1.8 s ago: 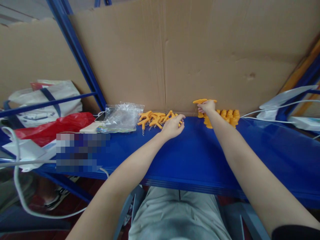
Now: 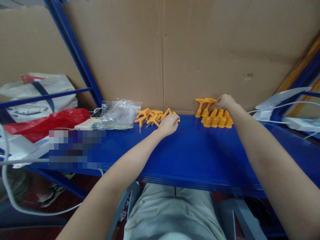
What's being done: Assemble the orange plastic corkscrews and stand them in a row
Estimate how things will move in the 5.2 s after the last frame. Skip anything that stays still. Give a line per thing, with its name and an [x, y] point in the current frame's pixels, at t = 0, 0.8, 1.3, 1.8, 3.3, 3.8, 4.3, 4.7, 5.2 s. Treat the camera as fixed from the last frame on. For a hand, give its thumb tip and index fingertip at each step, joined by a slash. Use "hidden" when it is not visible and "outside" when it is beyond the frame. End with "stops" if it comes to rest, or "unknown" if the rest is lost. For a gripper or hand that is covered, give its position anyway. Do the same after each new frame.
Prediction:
orange corkscrew sleeve: hidden hidden hidden hidden hidden [214, 103] [198, 127] [198, 122] [193, 123]
left hand: [175, 122]/[179, 121] [168, 123]/[173, 123] [169, 121]/[173, 121] [170, 122]/[174, 121] [172, 125]/[176, 123] [173, 128]/[178, 119] [172, 123]/[179, 121] [178, 119]/[177, 121] [177, 125]/[177, 126]

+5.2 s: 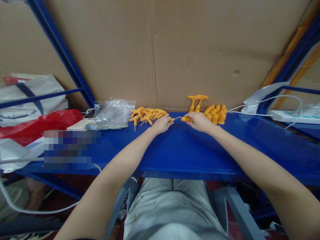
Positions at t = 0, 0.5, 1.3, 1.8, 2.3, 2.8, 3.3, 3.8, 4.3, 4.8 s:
left hand: [171, 122]/[171, 123] [171, 120]/[171, 120] [168, 120]/[167, 118] stops
right hand: [186, 121]/[183, 119] [186, 120]/[183, 117] [187, 118]/[182, 113] [184, 120]/[178, 114] [184, 118]/[184, 114] [185, 110]/[187, 116] [185, 117]/[186, 114] [185, 113]/[187, 117] stops

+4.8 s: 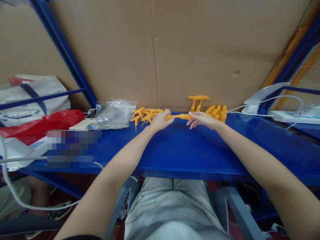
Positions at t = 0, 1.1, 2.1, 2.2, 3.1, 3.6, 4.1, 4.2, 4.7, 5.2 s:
orange corkscrew sleeve: [185, 117] [186, 115] [186, 116] [186, 116] [186, 116] [186, 116] [186, 116] [186, 116] [186, 116] [185, 125]
right hand: [185, 112]/[187, 118] [187, 107]/[189, 120] [187, 107]/[188, 120] [186, 110]/[186, 118] [186, 108]/[187, 120] [185, 108]/[189, 117] [186, 109]/[188, 117] [186, 109]/[188, 117] [186, 109]/[188, 116] [183, 121]/[182, 122]

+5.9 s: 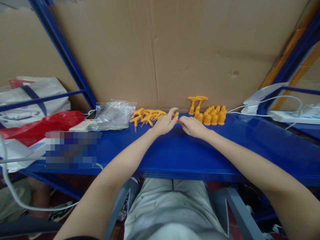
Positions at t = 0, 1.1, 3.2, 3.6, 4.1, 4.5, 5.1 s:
orange corkscrew T-handle: [175, 117] [205, 94] [205, 100] stops
orange corkscrew sleeve: hidden hidden hidden [213, 105] [203, 109] [191, 123] [191, 117]
left hand: [177, 117]/[177, 109] [175, 117]/[177, 115] [171, 119]/[173, 120] [162, 126]/[169, 121] [166, 124]/[168, 119] [164, 124]/[170, 123] [169, 121]/[169, 119]
right hand: [183, 124]/[177, 125] [204, 101]/[200, 99] [208, 112]/[204, 112] [210, 107]/[208, 104] [199, 108]/[200, 104] [188, 122]/[190, 121] [194, 118]/[189, 116]

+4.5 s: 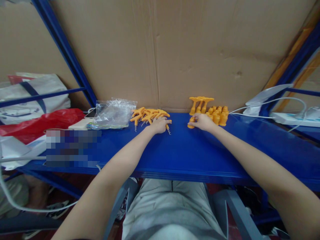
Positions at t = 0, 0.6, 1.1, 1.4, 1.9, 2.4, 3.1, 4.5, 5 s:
orange corkscrew T-handle: [166, 125] [170, 121] [171, 120] [172, 120] [171, 118] [170, 117] [169, 117] [170, 117] [177, 108]
orange corkscrew sleeve: [192, 123] [192, 117] [189, 119] [188, 117] [188, 117] [188, 116] [186, 115] [186, 118] [184, 120]
left hand: [165, 124]/[171, 122] [170, 121]/[170, 119] [172, 121]/[172, 119] [174, 121]/[173, 120] [173, 119]/[172, 116] [172, 119]/[171, 117] [174, 118]/[170, 115] [174, 119]/[172, 116] [173, 117]/[174, 105]
right hand: [188, 123]/[191, 121] [195, 118]/[190, 116] [189, 120]/[185, 116] [188, 119]/[182, 116] [187, 119]/[182, 115] [187, 120]/[184, 109] [188, 113]/[189, 116] [184, 113]/[186, 114] [177, 115]/[180, 116]

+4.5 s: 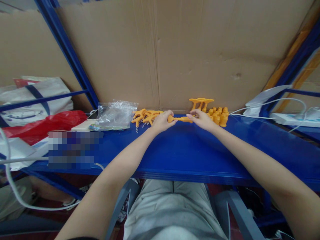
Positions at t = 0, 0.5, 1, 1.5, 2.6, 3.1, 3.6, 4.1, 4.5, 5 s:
orange corkscrew T-handle: [171, 119] [178, 109] [191, 101] [187, 101] stops
orange corkscrew sleeve: [186, 119] [184, 121] [189, 112] stops
orange corkscrew T-handle: hidden hidden hidden hidden hidden hidden [158, 117] [164, 116] [166, 116] [169, 119]
left hand: [175, 120]/[172, 117] [173, 118]/[174, 107] [173, 120]/[176, 111] [174, 121]/[177, 113] [169, 125]/[169, 123] [169, 125]/[168, 123] [160, 120]/[163, 119] [163, 117]/[166, 117] [165, 116]/[169, 118] [171, 122]/[172, 119]
right hand: [184, 114]/[187, 116] [178, 116]/[180, 117] [188, 106]/[188, 109] [185, 104]/[185, 109] [194, 118]/[195, 118] [192, 119]/[193, 116] [191, 119]/[193, 116] [191, 119]/[192, 117] [190, 121]/[191, 118] [189, 124]/[189, 118]

